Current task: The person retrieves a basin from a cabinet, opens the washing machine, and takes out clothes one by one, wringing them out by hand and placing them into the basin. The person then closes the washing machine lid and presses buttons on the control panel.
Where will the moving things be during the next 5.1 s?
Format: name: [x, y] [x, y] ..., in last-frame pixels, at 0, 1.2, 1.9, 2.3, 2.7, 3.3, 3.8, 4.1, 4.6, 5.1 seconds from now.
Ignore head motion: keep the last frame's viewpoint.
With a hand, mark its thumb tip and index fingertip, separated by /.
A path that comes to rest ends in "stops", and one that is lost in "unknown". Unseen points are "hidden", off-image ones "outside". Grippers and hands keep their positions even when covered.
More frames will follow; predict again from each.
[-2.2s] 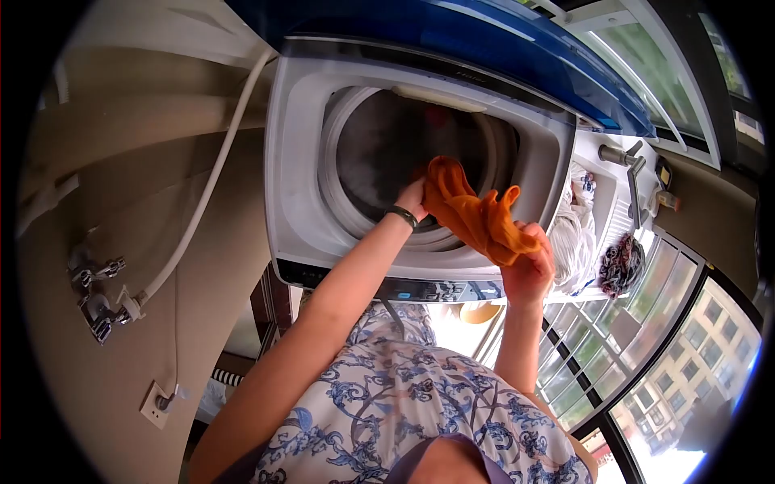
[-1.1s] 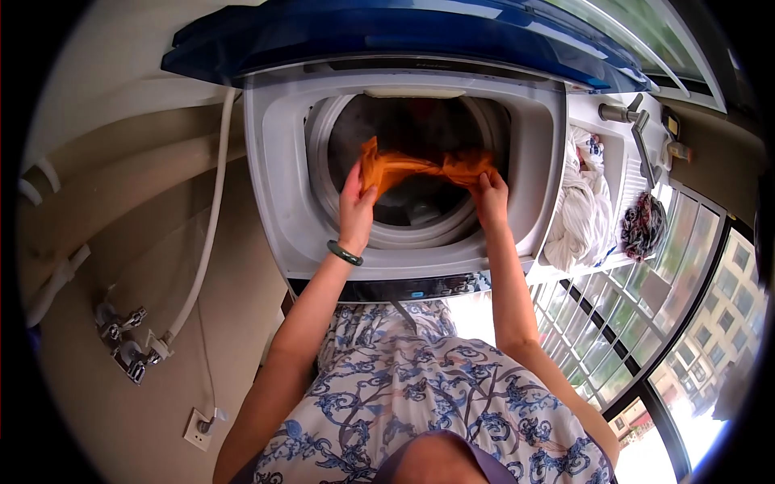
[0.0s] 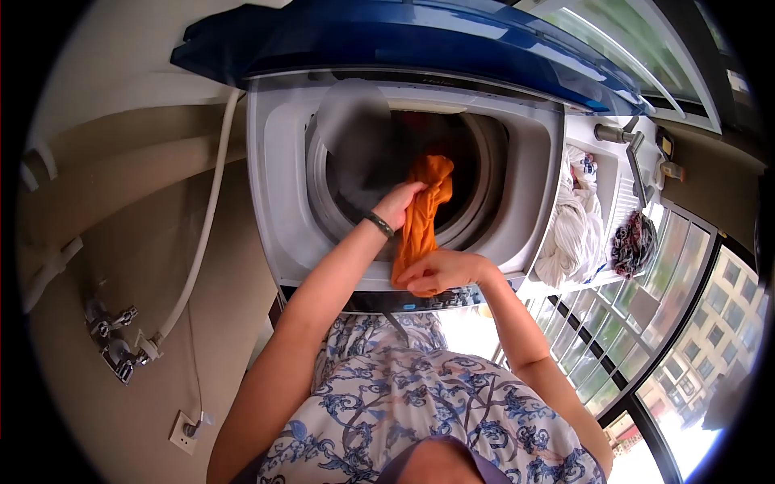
orange garment: [423, 218] [428, 181] [429, 195] [421, 186] [406, 203] [398, 164] [395, 181] [410, 166] [500, 245] [423, 205]
left hand: [424, 177]/[437, 186] [367, 179]/[372, 162] [409, 203]/[407, 191] [425, 213]/[430, 208] [361, 215]/[370, 190] [385, 151]/[382, 143] [376, 162]/[375, 153] [385, 151]/[395, 123] [553, 296]/[579, 291] [368, 182]/[363, 182]
right hand: [416, 280]/[412, 275] [467, 180]/[472, 159] [441, 206]/[444, 177] [456, 187]/[459, 171] [424, 214]/[421, 211] [408, 144]/[408, 140] [420, 148]/[422, 145] [426, 146]/[430, 144] [444, 247]/[484, 176] [438, 238]/[442, 208]

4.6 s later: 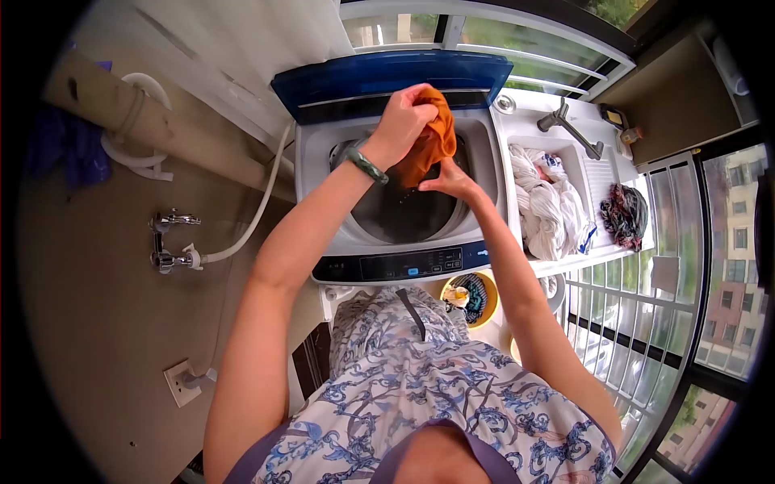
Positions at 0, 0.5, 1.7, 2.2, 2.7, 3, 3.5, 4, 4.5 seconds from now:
orange garment: [430, 140] [417, 174] [451, 212] [487, 223] [465, 231] [460, 222] [452, 210] [495, 327] [473, 298]
left hand: [431, 110]/[441, 103] [368, 161]/[368, 178] [426, 204]/[421, 191] [430, 175]/[427, 165] [443, 212]/[440, 213] [448, 231]/[444, 231] [426, 168]/[428, 170] [415, 195]/[415, 197] [398, 193]/[396, 190]
right hand: [416, 182]/[428, 135] [406, 167]/[408, 156] [416, 159]/[410, 172] [463, 175]/[456, 174] [405, 183]/[404, 193] [409, 202]/[413, 208] [468, 180]/[471, 185] [536, 303]/[538, 308] [590, 271]/[596, 271]

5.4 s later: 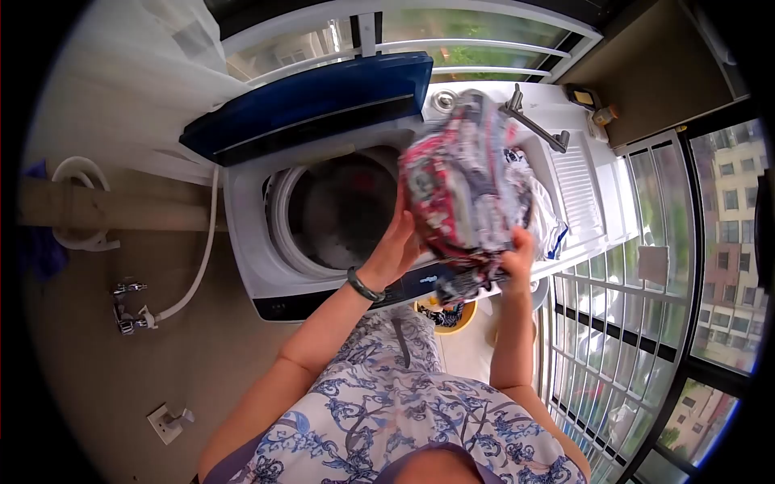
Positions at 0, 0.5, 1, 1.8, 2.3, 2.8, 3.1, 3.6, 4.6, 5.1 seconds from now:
dark multicolored patterned garment: [466, 194] [318, 215] [312, 248] hidden hidden hidden hidden hidden hidden hidden
blue washing machine lid: [312, 106] [312, 106] [293, 119] [329, 211] [329, 222] stops
left hand: [401, 213]/[410, 195] [328, 200]/[326, 190] [322, 136]/[308, 118] [351, 254]/[341, 236] stops
right hand: [497, 254]/[491, 236] [389, 256]/[388, 248] [417, 285]/[417, 280] [388, 292]/[404, 299] [386, 290]/[398, 308] [370, 301]/[390, 303] [370, 300]/[391, 295] [369, 300]/[390, 296] [366, 310]/[386, 303] [322, 314]/[343, 308]

